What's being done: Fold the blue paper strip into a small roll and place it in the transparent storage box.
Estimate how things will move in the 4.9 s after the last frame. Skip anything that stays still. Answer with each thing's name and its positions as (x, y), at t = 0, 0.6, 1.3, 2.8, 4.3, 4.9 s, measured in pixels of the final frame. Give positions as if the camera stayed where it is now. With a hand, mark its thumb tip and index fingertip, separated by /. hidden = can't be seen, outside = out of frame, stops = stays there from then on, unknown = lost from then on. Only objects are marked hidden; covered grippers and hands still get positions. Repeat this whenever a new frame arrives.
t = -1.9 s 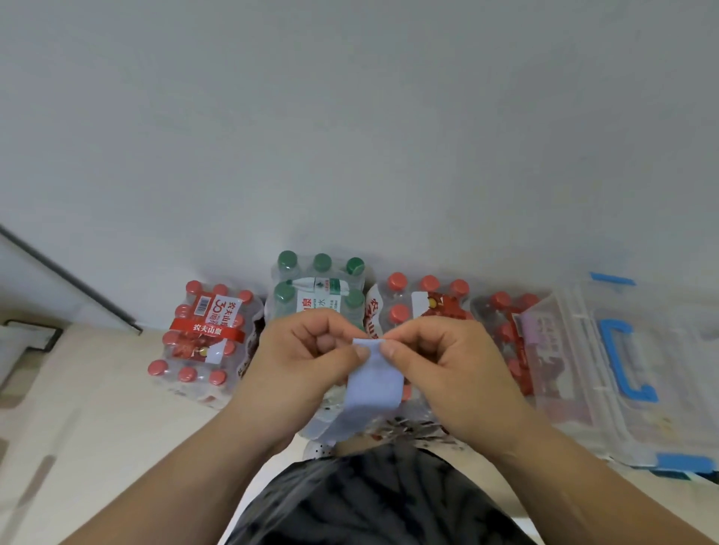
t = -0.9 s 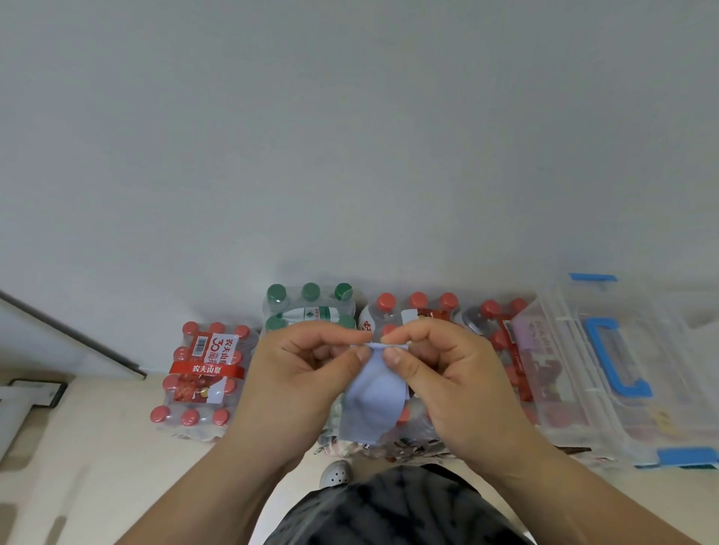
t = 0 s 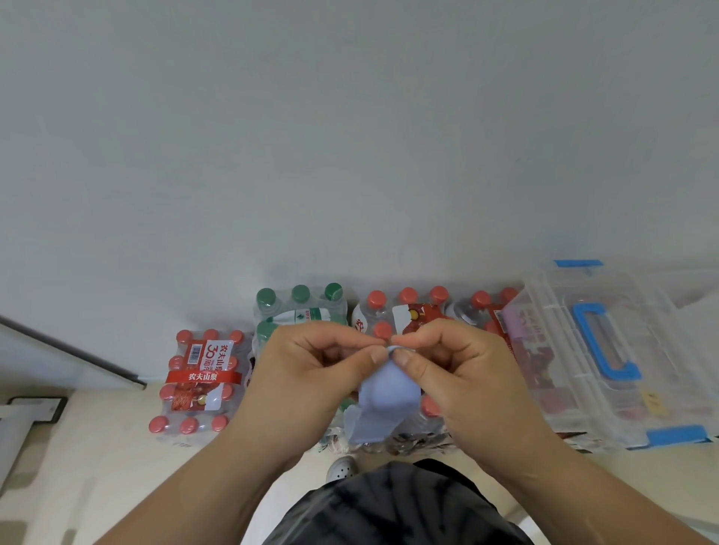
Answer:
light blue paper strip: (388, 391) (389, 384) (389, 379) (401, 373) (393, 378) (404, 377)
left hand: (380, 350)/(390, 346) (386, 351)/(394, 335) (391, 337)/(400, 331) (401, 331)/(409, 323) (394, 342)/(399, 332) (397, 338)/(409, 322)
right hand: (395, 352)/(391, 350) (399, 352)/(396, 349) (402, 338)/(400, 333) (420, 332)/(427, 331) (409, 339)/(410, 334) (425, 330)/(421, 332)

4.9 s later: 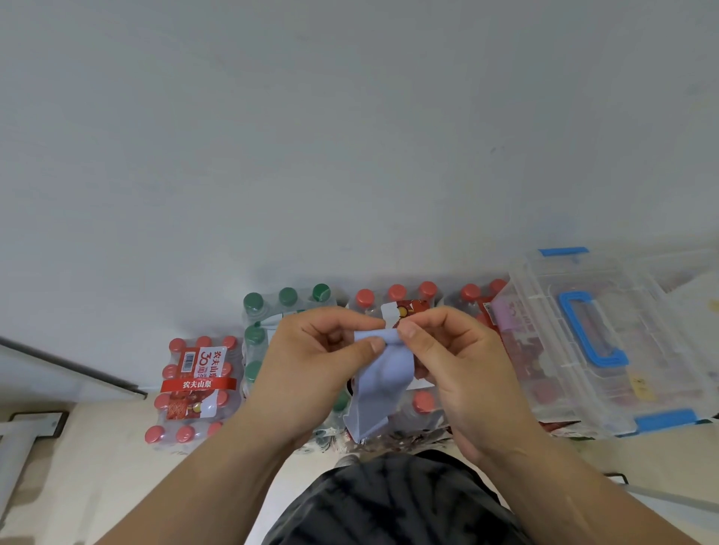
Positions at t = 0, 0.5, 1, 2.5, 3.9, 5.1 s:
light blue paper strip: (382, 376) (394, 373) (392, 379) (384, 360) (376, 354) (534, 365)
left hand: (375, 338)/(385, 321) (387, 336)/(392, 326) (386, 344)/(395, 325) (376, 335)/(382, 310) (367, 318)/(373, 310) (517, 342)/(542, 329)
right hand: (402, 328)/(398, 331) (407, 330)/(406, 328) (409, 339)/(409, 334) (400, 322)/(404, 322) (394, 325)/(397, 299) (559, 343)/(547, 334)

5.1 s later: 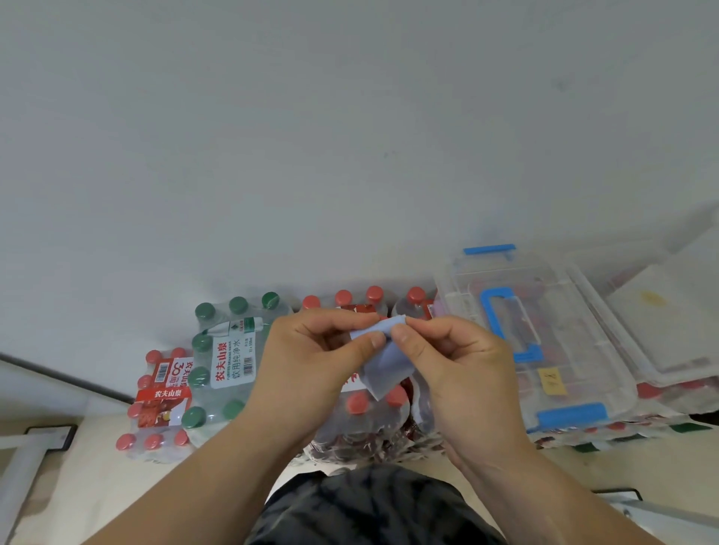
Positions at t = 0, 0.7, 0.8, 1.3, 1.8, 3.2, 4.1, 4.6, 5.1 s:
light blue paper strip: (384, 354) (406, 342) (399, 348) (412, 334) (428, 330) (422, 335) (434, 331) (429, 319) (428, 322)
left hand: (381, 334)/(389, 319) (395, 318)/(394, 302) (391, 320)/(394, 302) (397, 318)/(399, 298) (413, 309)/(415, 289) (411, 302)/(412, 284) (423, 300)/(426, 290) (416, 292)/(419, 276) (417, 291)/(419, 276)
right hand: (402, 332)/(399, 324) (426, 315)/(428, 316) (420, 319)/(424, 317) (428, 314)/(427, 317) (434, 298)/(440, 303) (445, 296)/(444, 304) (438, 301)/(453, 308) (439, 297)/(447, 306) (438, 300)/(454, 308)

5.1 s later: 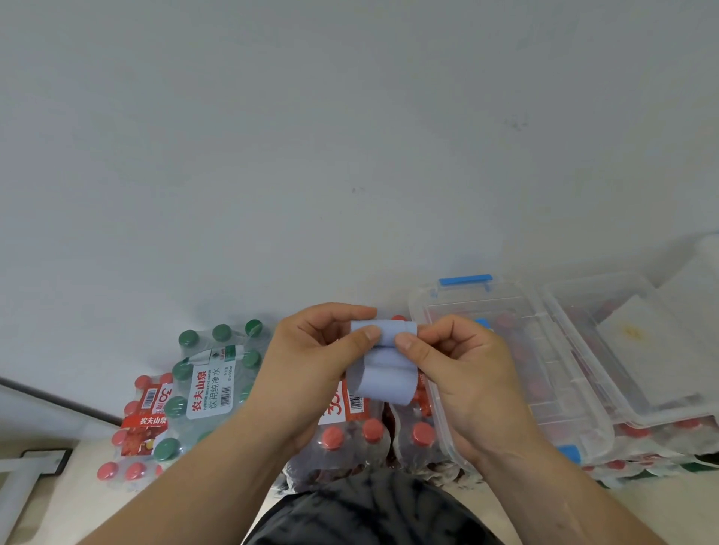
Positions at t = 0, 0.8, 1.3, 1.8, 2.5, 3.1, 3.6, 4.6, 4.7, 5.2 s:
light blue paper strip: (384, 360) (383, 351) (391, 359) (392, 358) (363, 348) (385, 352) (388, 360) (393, 356) (384, 353) (331, 354)
left hand: (374, 328)/(376, 312) (376, 342)/(372, 337) (387, 386)/(405, 327) (392, 384)/(406, 314) (352, 365)/(353, 296) (368, 375)/(378, 317) (376, 380)/(399, 325) (387, 363)/(399, 347) (380, 360)/(392, 345) (337, 377)/(340, 349)
right hand: (397, 337)/(410, 345) (399, 345)/(400, 336) (400, 345)/(413, 323) (393, 337)/(406, 316) (377, 352)/(385, 329) (403, 356)/(401, 314) (401, 342)/(407, 316) (390, 358)/(405, 315) (385, 358)/(397, 315) (355, 351)/(351, 322)

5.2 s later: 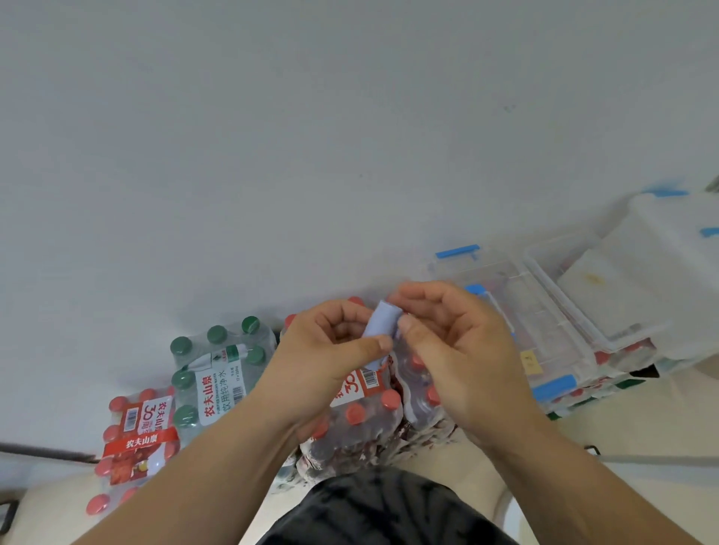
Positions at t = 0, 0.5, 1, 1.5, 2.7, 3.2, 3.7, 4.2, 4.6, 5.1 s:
light blue paper strip: (381, 328) (422, 344) (587, 315) outside outside outside outside outside outside outside
left hand: (394, 347)/(384, 324) (435, 357)/(431, 340) (591, 326)/(588, 316) outside outside outside outside outside outside outside
right hand: (403, 322)/(397, 296) (440, 337)/(449, 317) (609, 323)/(595, 309) outside outside outside outside outside outside outside

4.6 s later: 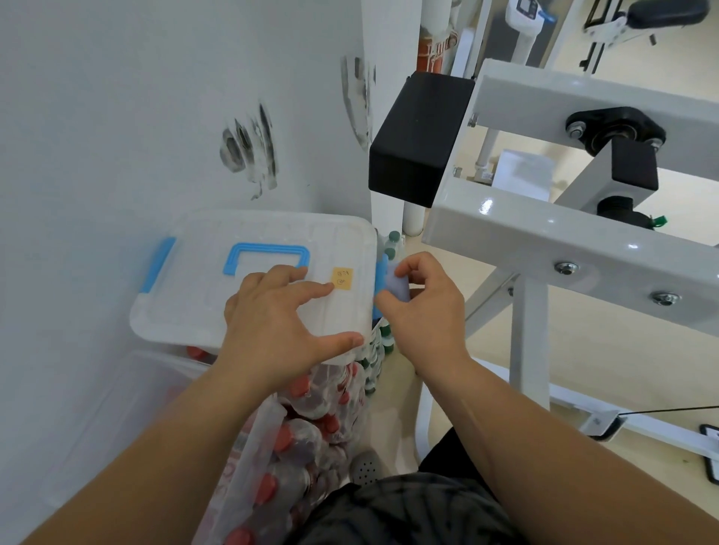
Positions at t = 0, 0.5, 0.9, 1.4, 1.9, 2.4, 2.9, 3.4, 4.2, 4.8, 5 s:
light blue paper strip: (397, 281) (349, 258) (249, 272) (262, 277) (263, 277) (263, 280) (262, 278) (387, 286) (384, 295) (382, 288) (389, 288)
left hand: (362, 331)/(327, 278) (313, 311)/(284, 265) (221, 328)/(162, 282) (224, 333)/(168, 268) (222, 329)/(167, 262) (236, 331)/(165, 262) (238, 327)/(182, 248) (334, 377)/(324, 342) (319, 355)/(315, 334) (306, 341)/(304, 315) (301, 341)/(299, 314)
right hand: (382, 294)/(394, 280) (344, 268)/(337, 247) (248, 281)/(231, 261) (259, 284)/(248, 262) (257, 283)/(247, 264) (256, 284)/(246, 265) (255, 278)/(247, 265) (388, 293)/(376, 274) (384, 306)/(373, 276) (379, 297)/(370, 268) (385, 300)/(376, 268)

